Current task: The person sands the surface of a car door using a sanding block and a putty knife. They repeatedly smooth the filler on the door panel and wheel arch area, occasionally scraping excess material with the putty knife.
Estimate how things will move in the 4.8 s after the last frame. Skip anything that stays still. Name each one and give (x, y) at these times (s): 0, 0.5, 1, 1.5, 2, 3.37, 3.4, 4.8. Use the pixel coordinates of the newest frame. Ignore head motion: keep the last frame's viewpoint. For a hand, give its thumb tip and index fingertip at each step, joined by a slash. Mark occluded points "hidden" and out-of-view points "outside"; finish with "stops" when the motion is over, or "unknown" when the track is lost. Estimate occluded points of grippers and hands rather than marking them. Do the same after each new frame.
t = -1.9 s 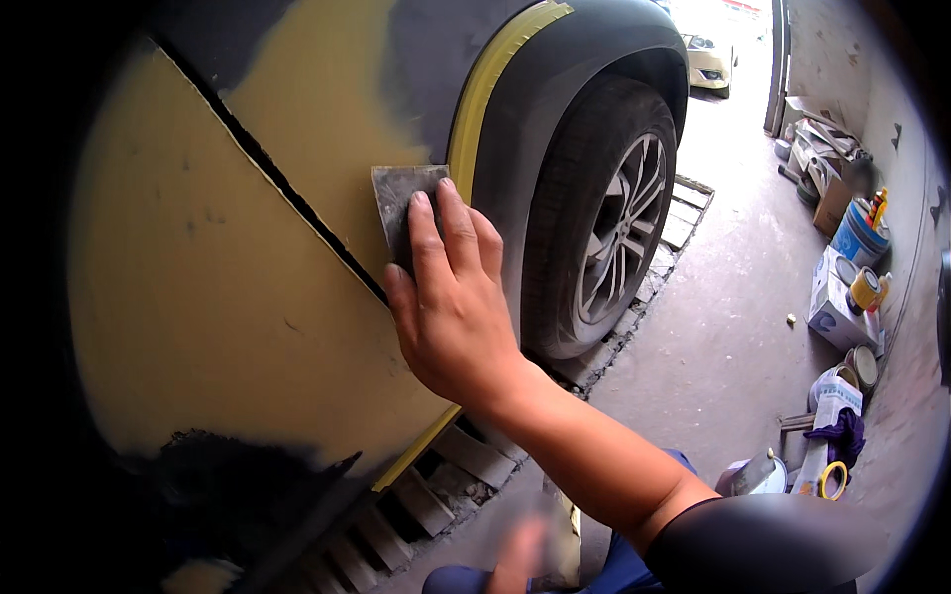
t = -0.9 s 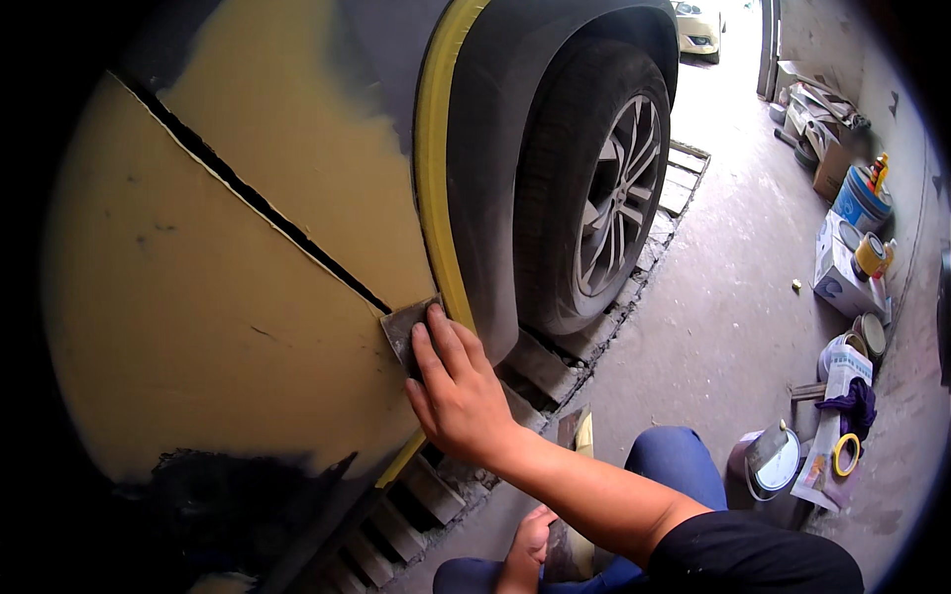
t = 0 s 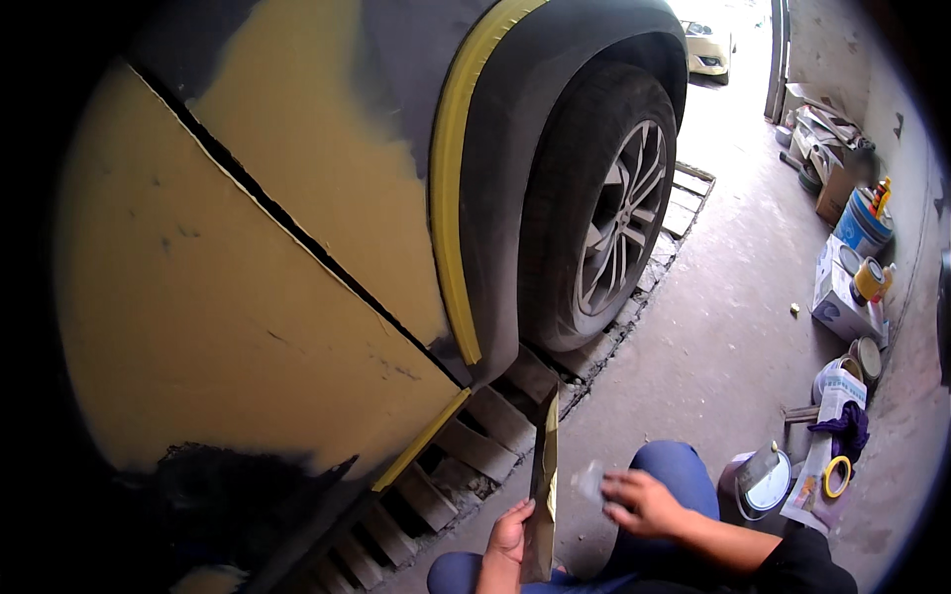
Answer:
small metal putty scraper: (597, 486) (390, 194) (398, 292) (445, 372) (584, 514) (463, 297) (466, 300) (480, 368)
long metal blade with yellow filler: (545, 490) (560, 517) (558, 522) (561, 512) (548, 498) (574, 505) (574, 504) (561, 521)
left hand: (532, 499)/(545, 499) (544, 515)/(554, 509) (543, 517)/(553, 511) (544, 517)/(557, 511) (535, 506)/(551, 503) (558, 512)/(569, 507) (559, 512)/(570, 507) (547, 517)/(554, 513)
right hand: (607, 512)/(604, 488) (386, 266)/(413, 180) (396, 349)/(414, 282) (450, 418)/(454, 367) (595, 541)/(584, 523) (492, 330)/(448, 320) (494, 333)/(451, 323) (497, 419)/(485, 364)

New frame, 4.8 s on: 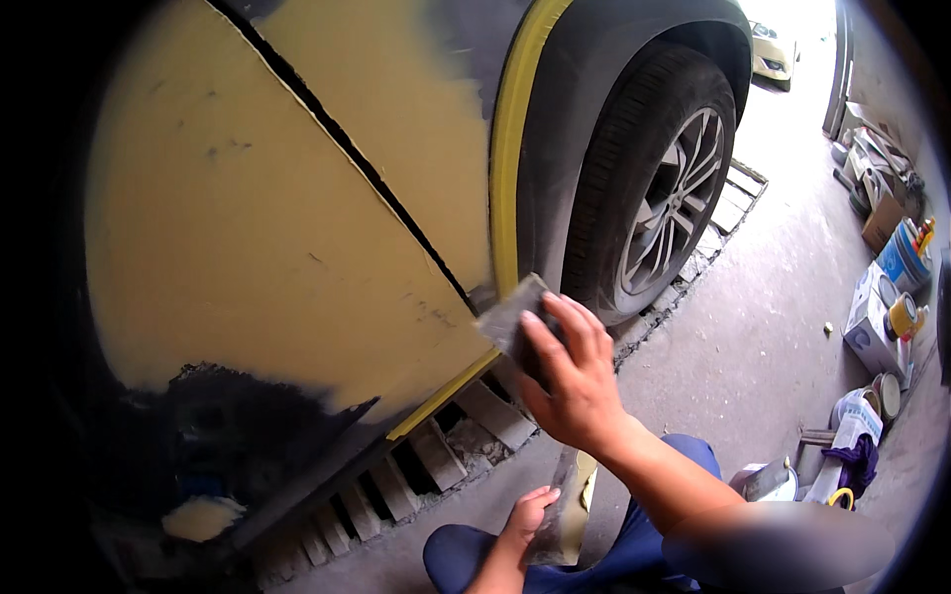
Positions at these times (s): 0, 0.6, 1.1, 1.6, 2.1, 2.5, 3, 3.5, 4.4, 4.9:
small metal putty scraper: (520, 322) (455, 287) (447, 285) (497, 336) (603, 499) (591, 332) (465, 178) (403, 217) (610, 469) (534, 158)
long metal blade with yellow filler: (569, 497) (569, 496) (569, 498) (572, 496) (566, 461) (578, 470) (578, 470) (577, 479) (565, 452) (576, 466)
left hand: (557, 491)/(564, 489) (557, 494)/(569, 492) (560, 493)/(572, 490) (559, 492)/(570, 490) (552, 475)/(563, 471) (559, 476)/(568, 476) (561, 475)/(570, 474) (560, 477)/(569, 475) (545, 467)/(555, 466) (556, 474)/(565, 471)
right hand: (528, 378)/(527, 318) (471, 329)/(447, 289) (469, 333)/(449, 286) (507, 382)/(497, 337) (609, 523)/(603, 497) (592, 380)/(595, 323) (471, 252)/(467, 166) (420, 281)/(397, 212) (618, 499)/(613, 468) (540, 223)/(532, 148)

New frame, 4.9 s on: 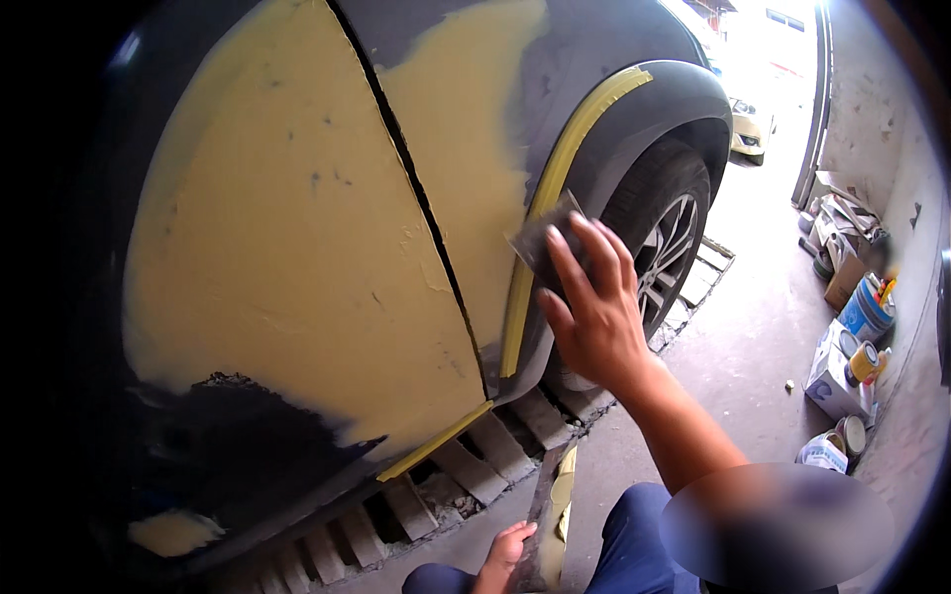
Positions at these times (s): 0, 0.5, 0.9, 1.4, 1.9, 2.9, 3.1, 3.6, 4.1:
small metal putty scraper: (553, 244) (496, 234) (546, 421) (640, 416) (454, 96) (483, 311) (488, 337) (545, 432) (578, 532)
long metal blade with yellow filler: (551, 517) (552, 517) (543, 515) (566, 501) (565, 504) (562, 516) (561, 519) (551, 522) (544, 505)
right hand: (549, 296)/(555, 236) (511, 288)/(484, 234) (555, 466)/(543, 429) (645, 432)/(640, 414) (500, 141)/(481, 88) (512, 346)/(499, 313) (517, 366)/(506, 340) (568, 453)/(559, 435) (599, 554)/(584, 531)

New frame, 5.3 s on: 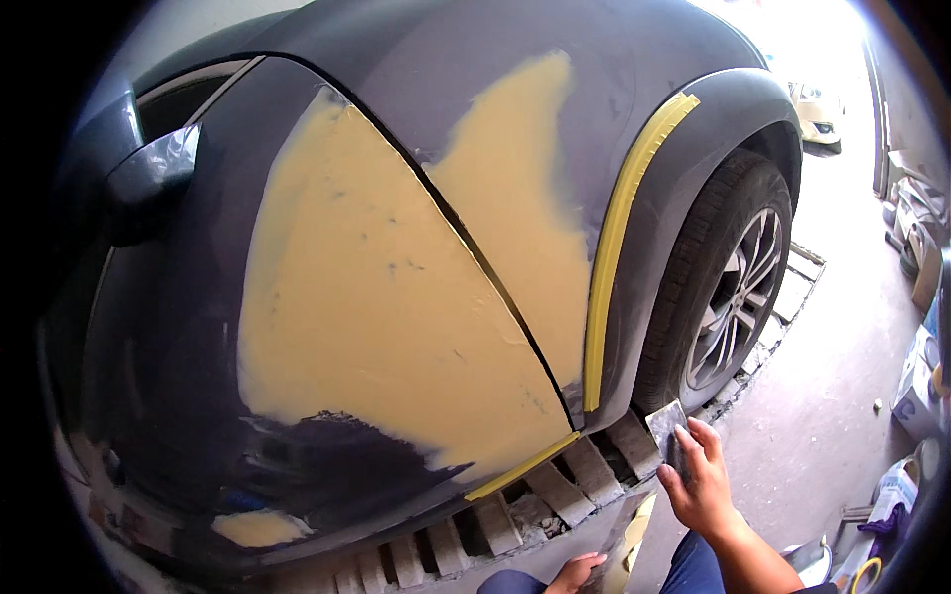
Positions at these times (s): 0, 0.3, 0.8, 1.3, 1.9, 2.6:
small metal putty scraper: (670, 435) (677, 449) (813, 531) hidden hidden hidden
long metal blade with yellow filler: (624, 546) (616, 546) (651, 566) (903, 336) (862, 105) (844, 85)
left hand: (598, 558)/(601, 557) (588, 558)/(594, 557) (620, 572)/(636, 572) (883, 334)/(883, 331) (845, 103)/(853, 106) (833, 80)/(840, 88)
right hand: (662, 473)/(680, 432) (666, 489)/(684, 449) (798, 566)/(818, 533) unknown

